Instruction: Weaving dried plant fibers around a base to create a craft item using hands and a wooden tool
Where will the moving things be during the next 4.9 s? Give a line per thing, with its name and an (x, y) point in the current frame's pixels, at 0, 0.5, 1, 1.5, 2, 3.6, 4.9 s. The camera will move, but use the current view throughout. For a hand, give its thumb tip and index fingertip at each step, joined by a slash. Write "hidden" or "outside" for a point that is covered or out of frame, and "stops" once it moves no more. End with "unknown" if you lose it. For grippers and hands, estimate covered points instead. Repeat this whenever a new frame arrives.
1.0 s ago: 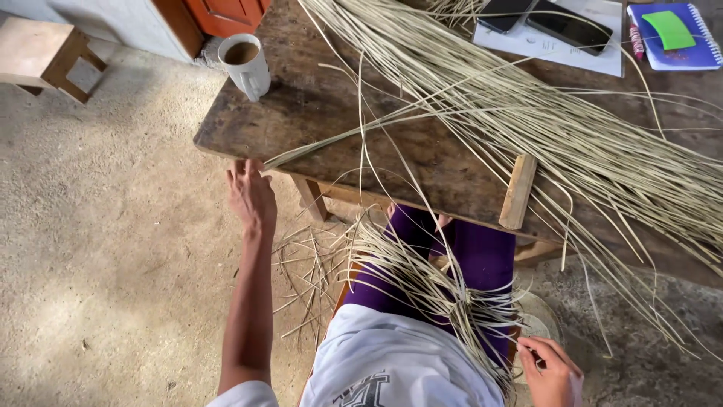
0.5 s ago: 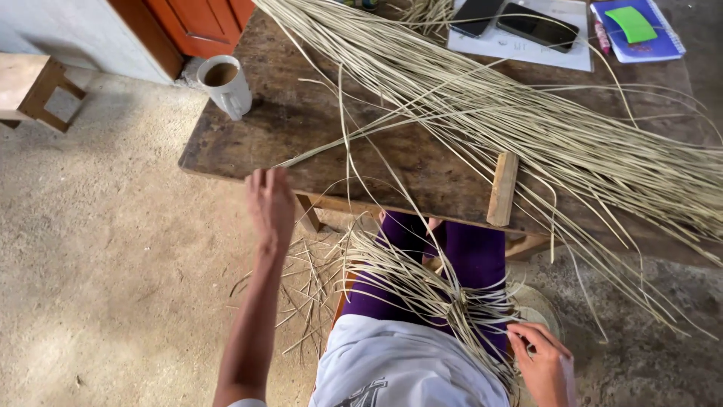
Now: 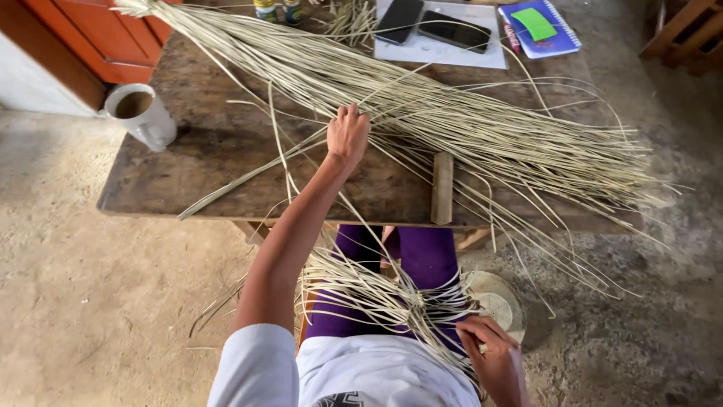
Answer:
single long dried fiber strand: (367, 116) (379, 112) (490, 261) (474, 303) (448, 341) hidden (459, 253)
partly woven fiber piece: (407, 300) (404, 305) (401, 314) stops
left hand: (360, 130)/(358, 129) (382, 125)/(386, 124) (475, 259)/(487, 262) (466, 314)/(464, 310) (419, 388)/(446, 396) (287, 90)/(291, 86) (443, 256)/(442, 263)
right hand: (462, 331)/(457, 326) (461, 331)/(457, 329) (485, 291)/(487, 269) (503, 299)/(489, 301) (444, 364)/(435, 363) unknown

